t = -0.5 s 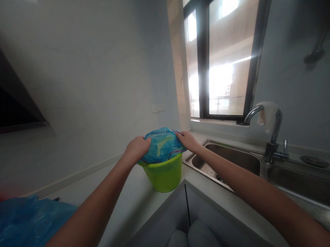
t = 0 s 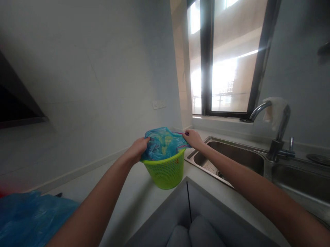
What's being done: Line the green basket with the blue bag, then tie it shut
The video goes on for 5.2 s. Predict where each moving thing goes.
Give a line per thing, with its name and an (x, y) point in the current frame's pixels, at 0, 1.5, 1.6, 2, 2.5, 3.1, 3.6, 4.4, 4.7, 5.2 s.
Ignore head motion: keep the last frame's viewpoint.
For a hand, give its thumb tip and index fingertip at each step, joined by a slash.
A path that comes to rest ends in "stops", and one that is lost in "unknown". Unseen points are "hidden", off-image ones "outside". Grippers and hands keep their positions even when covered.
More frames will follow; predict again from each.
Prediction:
blue drawstring trash bag: (164, 143) (161, 148) (162, 147) (161, 147) (162, 148) (162, 150) (164, 146) (161, 147) (157, 152) (158, 151)
right hand: (183, 134)/(184, 138) (184, 141)/(184, 141) (190, 136)/(188, 135) (187, 143)/(184, 141) (188, 143)/(189, 145) (189, 155)/(194, 159) (185, 147)/(186, 146) (181, 156)/(179, 158) (188, 143)/(187, 147) (181, 149)/(185, 152)

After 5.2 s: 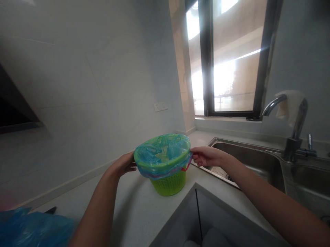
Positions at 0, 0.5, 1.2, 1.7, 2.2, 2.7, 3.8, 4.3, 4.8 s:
blue drawstring trash bag: (163, 154) (168, 151) (169, 150) (173, 153) (173, 153) (172, 151) (170, 149) (169, 152) (169, 152)
green plastic basket: (166, 172) (171, 170) (175, 171) (177, 173) (176, 173) stops
left hand: (143, 152)/(143, 158) (148, 154)/(148, 156) (145, 159)/(147, 158) (146, 165)/(143, 172) (154, 157)/(155, 159) unknown
right hand: (189, 151)/(195, 154) (194, 141)/(203, 144) (195, 140)/(201, 145) (200, 138)/(203, 139) (197, 146)/(203, 154) (199, 143)/(207, 144) (195, 144)/(197, 144) (198, 144)/(201, 146) (198, 140)/(200, 145)

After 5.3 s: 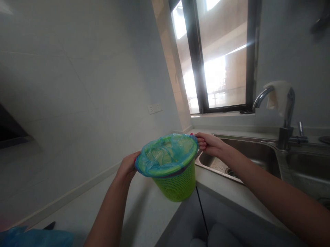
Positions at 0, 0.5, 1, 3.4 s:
left hand: (145, 153)/(144, 152) (138, 153)/(136, 154) (149, 159)/(147, 158) unknown
right hand: (193, 136)/(201, 138) (195, 149)/(197, 151) (194, 151)/(200, 151) (191, 144)/(197, 147)

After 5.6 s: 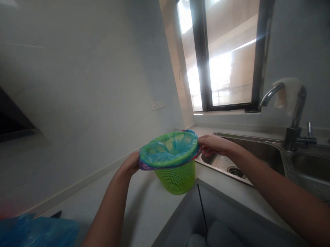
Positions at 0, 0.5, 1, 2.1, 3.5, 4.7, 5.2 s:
blue drawstring trash bag: (170, 150) (175, 147) (170, 146) (159, 149) (147, 158) (146, 156) (153, 149)
green plastic basket: (174, 170) (179, 168) (180, 167) (160, 178) stops
left hand: (154, 152)/(155, 151) (155, 152)/(155, 153) (147, 147)/(147, 151) (131, 141)/(125, 144) (109, 142)/(98, 161) (96, 142)/(87, 147) (107, 147)/(97, 150)
right hand: (195, 146)/(198, 148) (200, 135)/(199, 135) (195, 135)/(194, 132) (182, 144)/(181, 134) (177, 136)/(173, 130) (182, 128)/(186, 131) (189, 127)/(191, 126)

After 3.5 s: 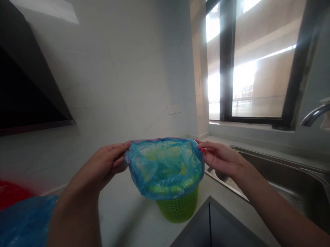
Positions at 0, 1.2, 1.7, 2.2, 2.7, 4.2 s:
blue drawstring trash bag: (165, 167) (166, 165) (170, 156) (172, 157) (177, 156) (177, 159)
left hand: (133, 145)/(121, 161) (121, 143)/(114, 147) (128, 147)/(119, 148) unknown
right hand: (198, 148)/(194, 140) (207, 141)/(210, 145) (210, 138)/(212, 138) (219, 136)/(220, 132) (224, 135)/(222, 129) (222, 138)/(225, 135)

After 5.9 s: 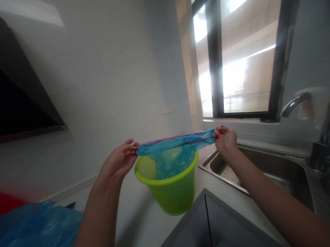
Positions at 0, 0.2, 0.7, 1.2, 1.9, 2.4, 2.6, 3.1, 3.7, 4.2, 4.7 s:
blue drawstring trash bag: (172, 154) (173, 154) (175, 154) (172, 154) (164, 157) (175, 162) (177, 161) (185, 159) (180, 161) (182, 160) (174, 159)
right hand: (220, 130)/(224, 127) (219, 130)/(223, 127) (220, 128)/(223, 125) (216, 128)/(218, 126) (182, 121)/(181, 124) (175, 136)/(173, 143) (175, 134)/(174, 146) (179, 128)/(175, 135) (181, 129)/(176, 135) (180, 129)/(180, 133) (181, 139)/(172, 142)

